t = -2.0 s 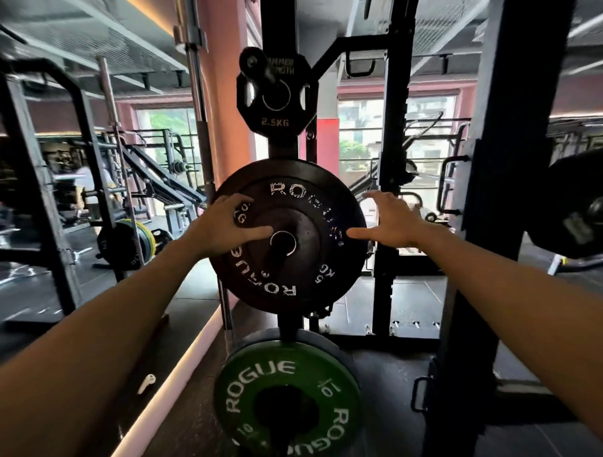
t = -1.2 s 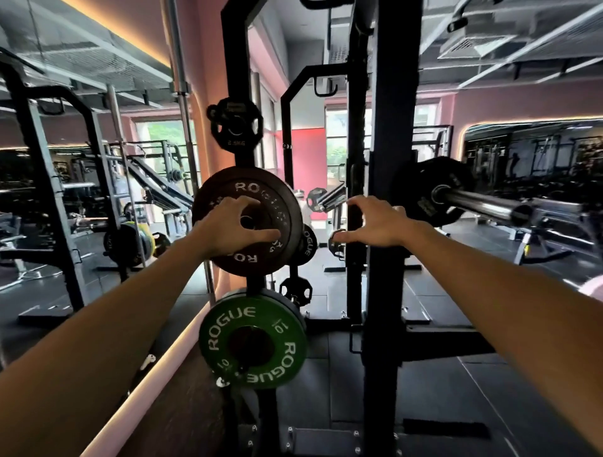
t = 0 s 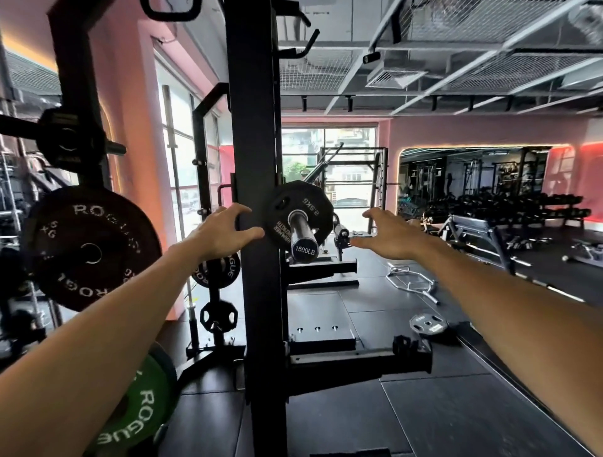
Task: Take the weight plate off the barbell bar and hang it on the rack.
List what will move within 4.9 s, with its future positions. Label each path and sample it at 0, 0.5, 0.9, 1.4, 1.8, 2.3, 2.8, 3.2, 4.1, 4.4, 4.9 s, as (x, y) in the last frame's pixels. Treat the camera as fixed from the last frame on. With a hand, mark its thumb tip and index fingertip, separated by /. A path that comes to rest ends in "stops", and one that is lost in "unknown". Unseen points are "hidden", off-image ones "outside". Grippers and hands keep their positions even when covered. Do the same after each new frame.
black 2.5 kg Hammer Strength plate: (299, 217) (299, 217) (298, 218) (298, 219) (300, 225) (303, 243) (249, 251) (51, 255) outside outside outside
left hand: (265, 229)/(251, 211) (271, 213)/(264, 201) (280, 209)/(272, 200) (278, 220)/(271, 208) (274, 218)/(272, 218) (268, 231)/(259, 234) (200, 230)/(187, 237) outside outside outside outside
right hand: (349, 237)/(363, 213) (326, 230)/(339, 216) (318, 231)/(328, 216) (319, 218)/(325, 205) (325, 221)/(329, 210) (340, 238)/(343, 224) (293, 242)/(300, 212) (109, 248)/(113, 224) outside outside (10, 155)/(15, 141)

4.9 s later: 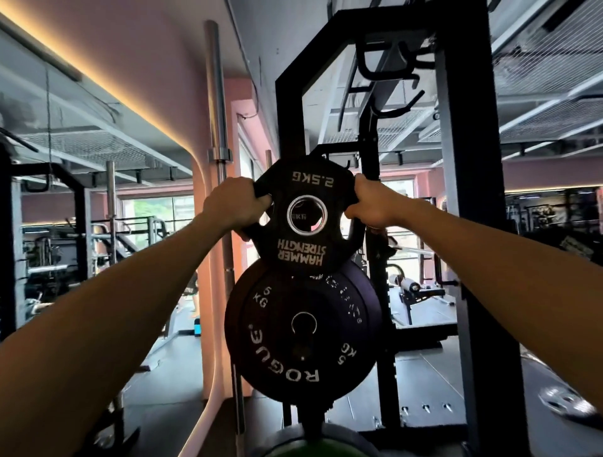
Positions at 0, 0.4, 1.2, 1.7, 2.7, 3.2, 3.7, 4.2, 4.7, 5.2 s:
black 2.5 kg Hammer Strength plate: (306, 215) (298, 187) (295, 190) stops
left hand: (269, 194)/(253, 204) (265, 168)/(253, 178) (271, 176)/(263, 170) (273, 187)/(265, 180) (312, 277)/(293, 256) (447, 333)/(376, 279) outside outside outside (565, 267)/(533, 244)
right hand: (347, 211)/(352, 195) (334, 185)/(340, 171) (324, 187)/(329, 171) (322, 190)/(328, 176) (364, 274)/(372, 244) (489, 309)/(470, 253) outside outside outside outside

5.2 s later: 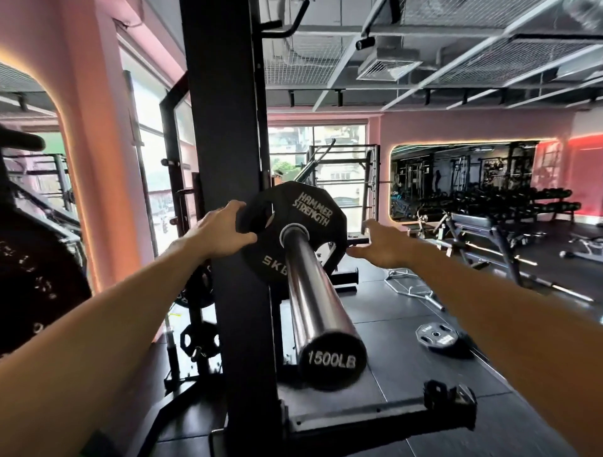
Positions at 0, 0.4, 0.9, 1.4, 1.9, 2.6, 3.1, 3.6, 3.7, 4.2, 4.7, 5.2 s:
black 5 kg Hammer Strength plate: (295, 235) (294, 236) (298, 247) (313, 301) outside hidden hidden outside outside outside outside outside
left hand: (257, 234)/(244, 203) (258, 224)/(257, 190) (256, 221)/(249, 218) (232, 259)/(213, 250) outside unknown
right hand: (343, 249)/(363, 228) (334, 247)/(343, 232) (340, 247)/(343, 232) (394, 294)/(397, 273) (462, 456)/(468, 403) unknown

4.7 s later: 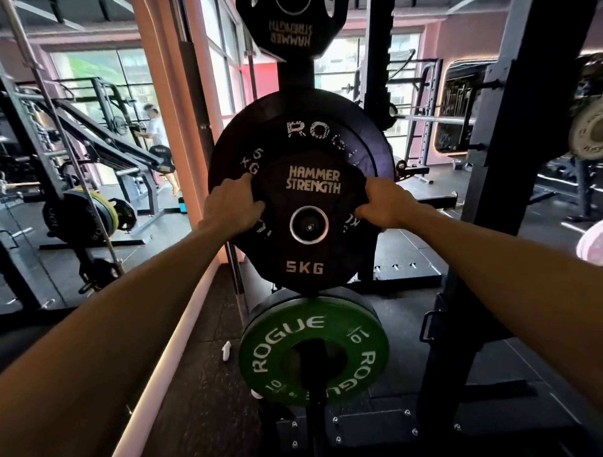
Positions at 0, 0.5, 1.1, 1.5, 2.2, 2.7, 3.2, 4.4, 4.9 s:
black 5 kg Hammer Strength plate: (309, 224) (306, 202) (305, 194) stops
left hand: (263, 200)/(253, 183) (268, 187)/(248, 170) (276, 185)/(257, 161) (300, 204)/(282, 186) (460, 292)/(356, 224) unknown
right hand: (357, 213)/(364, 203) (342, 188)/(354, 163) (341, 194)/(352, 161) (347, 198)/(348, 165) (505, 247)/(480, 179) outside outside outside outside

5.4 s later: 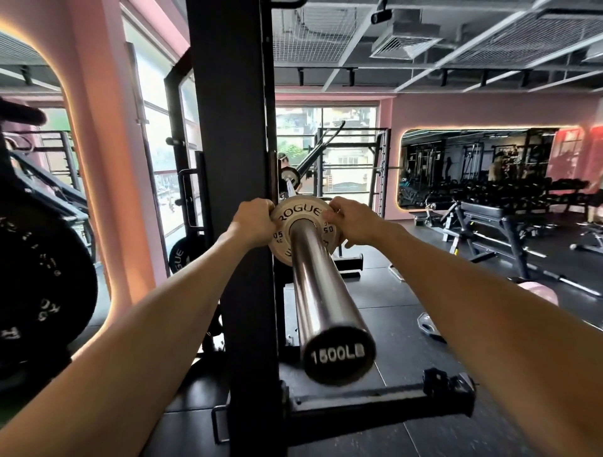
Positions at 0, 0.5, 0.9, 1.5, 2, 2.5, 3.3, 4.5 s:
small white Rogue 0.5 kg plate: (303, 231) (319, 283) (311, 382) hidden hidden outside outside outside
left hand: (277, 219)/(275, 222) (266, 259)/(269, 255) (190, 326)/(199, 303) unknown
right hand: (320, 212)/(325, 218) (357, 255)/(363, 265) (394, 331)/(401, 339) unknown

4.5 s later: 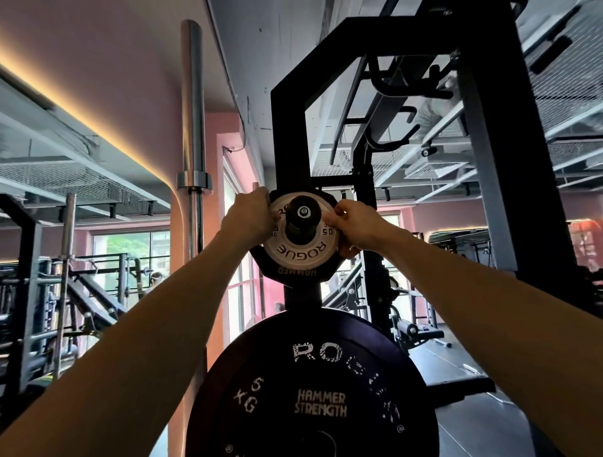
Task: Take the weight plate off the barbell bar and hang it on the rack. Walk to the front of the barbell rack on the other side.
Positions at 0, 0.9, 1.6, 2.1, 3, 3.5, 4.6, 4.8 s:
left hand: (272, 208)/(264, 207) (329, 342)/(307, 322) unknown
right hand: (323, 214)/(333, 226) (363, 318)/(376, 315) unknown

